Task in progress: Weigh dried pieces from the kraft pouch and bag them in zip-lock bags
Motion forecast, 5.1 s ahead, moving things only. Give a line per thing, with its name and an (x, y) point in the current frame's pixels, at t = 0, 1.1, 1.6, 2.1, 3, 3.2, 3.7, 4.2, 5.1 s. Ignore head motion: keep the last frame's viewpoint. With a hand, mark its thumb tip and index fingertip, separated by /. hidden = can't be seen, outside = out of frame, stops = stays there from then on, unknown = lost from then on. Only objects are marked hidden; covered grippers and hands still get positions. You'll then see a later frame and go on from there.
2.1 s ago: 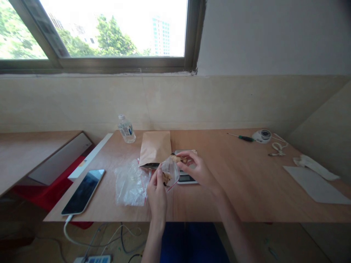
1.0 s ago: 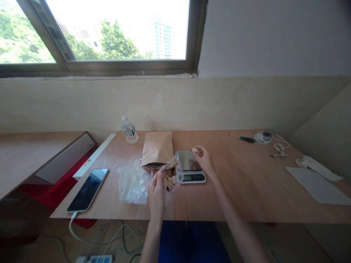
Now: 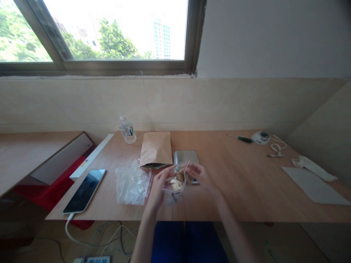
clear zip-lock bag: (175, 184) (189, 188) (189, 188) (189, 186) (190, 186) stops
pale dried slice: (176, 183) (185, 182) (186, 184) (188, 182) (188, 183) (189, 183) (188, 184) stops
left hand: (170, 168)/(176, 166) (175, 175)/(178, 175) (173, 176)/(174, 177) (173, 176)/(174, 177) (173, 177)/(173, 177) (175, 177)/(176, 176) (176, 177)/(177, 178) stops
right hand: (187, 168)/(182, 168) (205, 175)/(201, 177) (205, 177)/(204, 179) (208, 176)/(205, 176) (208, 176)/(206, 176) (210, 176)/(207, 176) (204, 177)/(202, 177) (205, 177)/(204, 177) (203, 179)/(201, 178)

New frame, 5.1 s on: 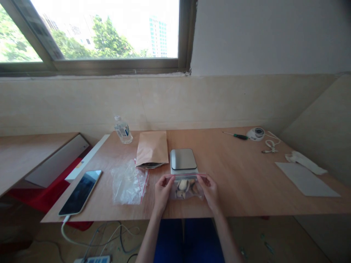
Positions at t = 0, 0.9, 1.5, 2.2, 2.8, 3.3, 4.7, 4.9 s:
clear zip-lock bag: (186, 187) (186, 189) (186, 190) (184, 190) (184, 190) (184, 187) (218, 167) (218, 166)
pale dried slice: (183, 185) (183, 187) (184, 188) (183, 188) (183, 188) (182, 184) (218, 166) (218, 164)
left hand: (174, 178)/(174, 178) (177, 181)/(177, 181) (178, 181)/(179, 181) (181, 182)/(181, 182) (182, 182)/(183, 181) (182, 178)/(182, 179) (163, 170)/(174, 181) (160, 172)/(171, 179)
right hand: (198, 177)/(197, 177) (196, 179)/(194, 179) (193, 181)/(190, 182) (189, 182)/(187, 183) (188, 181)/(186, 181) (186, 177)/(185, 178) (232, 152)/(230, 161) (229, 159)/(236, 156)

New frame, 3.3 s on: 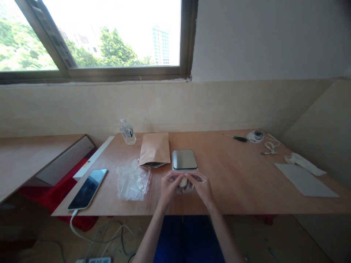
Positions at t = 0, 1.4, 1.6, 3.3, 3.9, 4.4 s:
clear zip-lock bag: (185, 183) (218, 167) (218, 167) (215, 154) stops
pale dried slice: (184, 181) (218, 166) (218, 165) hidden hidden hidden
handful of dried pieces: hidden hidden hidden hidden (159, 166) (182, 157)
left hand: (183, 175)/(184, 176) (165, 168)/(176, 179) (162, 170)/(173, 178) (153, 155)/(157, 152) (155, 154)/(157, 151) (153, 150)/(154, 147)
right hand: (187, 175)/(186, 176) (231, 152)/(230, 161) (229, 159)/(236, 156) (160, 161)/(157, 159) (162, 169)/(161, 164) (181, 159)/(179, 156)

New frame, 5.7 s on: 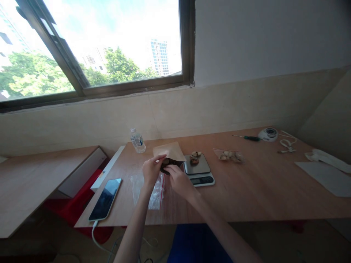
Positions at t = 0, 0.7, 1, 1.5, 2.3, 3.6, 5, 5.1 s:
left hand: (163, 158)/(164, 155) (164, 160)/(165, 158) (164, 161)/(165, 158) (164, 161)/(165, 159) (163, 160)/(163, 157) (165, 162)/(165, 159) (158, 161)/(157, 158) (158, 161)/(158, 159)
right hand: (171, 175)/(163, 170) (169, 166)/(166, 166) (171, 166)/(166, 165) unknown

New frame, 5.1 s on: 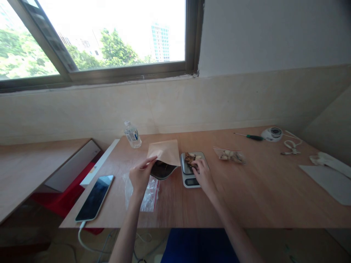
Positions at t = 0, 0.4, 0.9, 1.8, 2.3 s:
left hand: (153, 160)/(153, 156) (155, 159)/(155, 156) (158, 161)/(158, 157) (155, 168)/(156, 165) (159, 191)/(160, 190)
right hand: (194, 167)/(190, 164) (189, 186)/(182, 185) (174, 209)/(165, 210) (172, 203)/(162, 204) (178, 200)/(169, 202)

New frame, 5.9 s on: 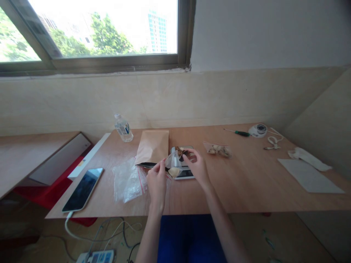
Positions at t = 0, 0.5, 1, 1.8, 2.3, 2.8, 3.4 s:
clear zip-lock bag: (173, 166) (171, 170) (171, 171) (173, 173) (168, 178) (168, 183) (183, 179)
handful of dried pieces: (182, 150) (182, 150) (179, 152) (167, 160) (170, 166) hidden hidden
left hand: (163, 161)/(167, 160) (162, 162)/(166, 161) (161, 163)/(164, 160) (163, 162)/(166, 160) (161, 163)/(165, 161) (165, 163)/(173, 163) (172, 174)/(173, 167)
right hand: (185, 155)/(184, 150) (171, 171)/(160, 168) (179, 154)/(176, 148) (173, 167)/(167, 160) (176, 168)/(170, 169) (182, 180)/(175, 167) (190, 171)/(185, 166)

